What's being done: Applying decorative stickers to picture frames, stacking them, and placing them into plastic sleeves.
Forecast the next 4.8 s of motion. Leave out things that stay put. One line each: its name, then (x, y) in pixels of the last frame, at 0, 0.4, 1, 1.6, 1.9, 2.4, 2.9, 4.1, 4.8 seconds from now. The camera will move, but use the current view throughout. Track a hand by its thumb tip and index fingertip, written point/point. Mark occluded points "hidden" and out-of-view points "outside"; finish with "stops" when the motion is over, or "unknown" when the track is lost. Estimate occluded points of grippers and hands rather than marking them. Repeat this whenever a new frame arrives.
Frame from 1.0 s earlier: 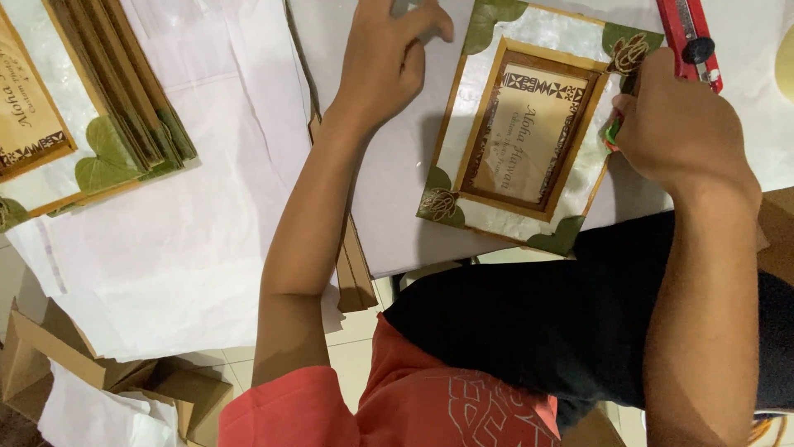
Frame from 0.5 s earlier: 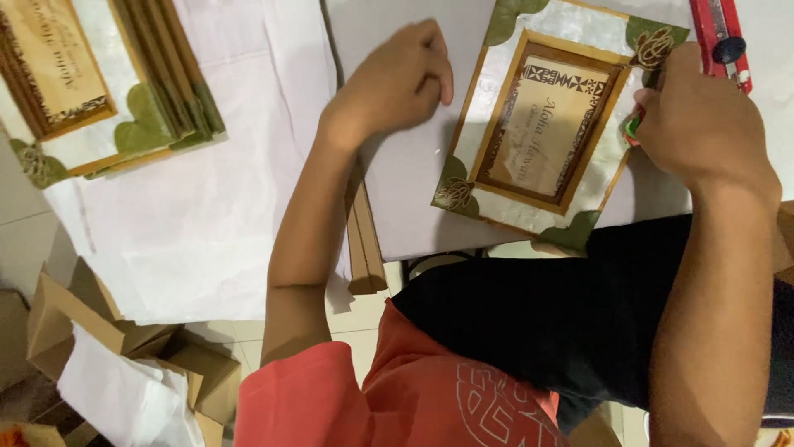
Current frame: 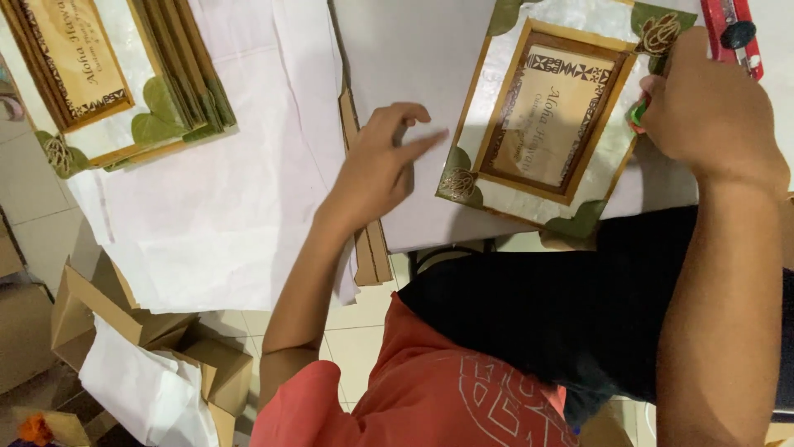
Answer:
red, green and white cloth: (640, 113) (643, 99) (631, 60) (482, 137) (474, 139) (472, 154) (481, 117) outside (563, 2)
left hand: (397, 159)/(447, 140) (398, 194)/(425, 209) (442, 207)/(443, 192) (445, 214)/(437, 201) (444, 220)/(445, 210) (450, 158)/(455, 152) outside (497, 3)/outside (533, 55)/outside
right hand: (656, 86)/(687, 72) (660, 67)/(698, 58) (622, 42)/(623, 45) (490, 149)/(474, 146) (484, 149)/(465, 143) (476, 166)/(460, 160) (487, 133)/(462, 128) (485, 59)/(509, 5) (561, 49)/outside

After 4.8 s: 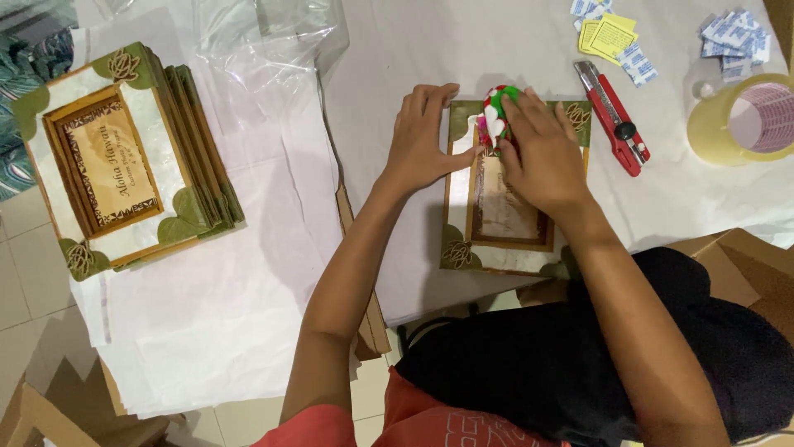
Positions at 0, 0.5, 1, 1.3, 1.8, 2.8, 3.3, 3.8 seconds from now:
white picture frame with green corners: (515, 187) (469, 181) (493, 142) (504, 133) (510, 148) (517, 144) stops
red, green and white cloth: (498, 113) (517, 133) (576, 104) (592, 99) (590, 77) (582, 74) (489, 99) (520, 83)
left hand: (484, 148)/(459, 89) (454, 141)/(443, 95) (394, 80)/(406, 82) (399, 78)/(456, 92) (404, 90)/(462, 104) (404, 91)/(460, 103) (402, 90)/(459, 96) (400, 91)/(456, 95)
right hand: (503, 142)/(499, 98) (506, 145)/(535, 111) (570, 95)/(577, 91) (598, 90)/(597, 90) (601, 104)/(596, 60) (540, 101)/(567, 54) (463, 136)/(475, 83) (494, 119)/(512, 67)

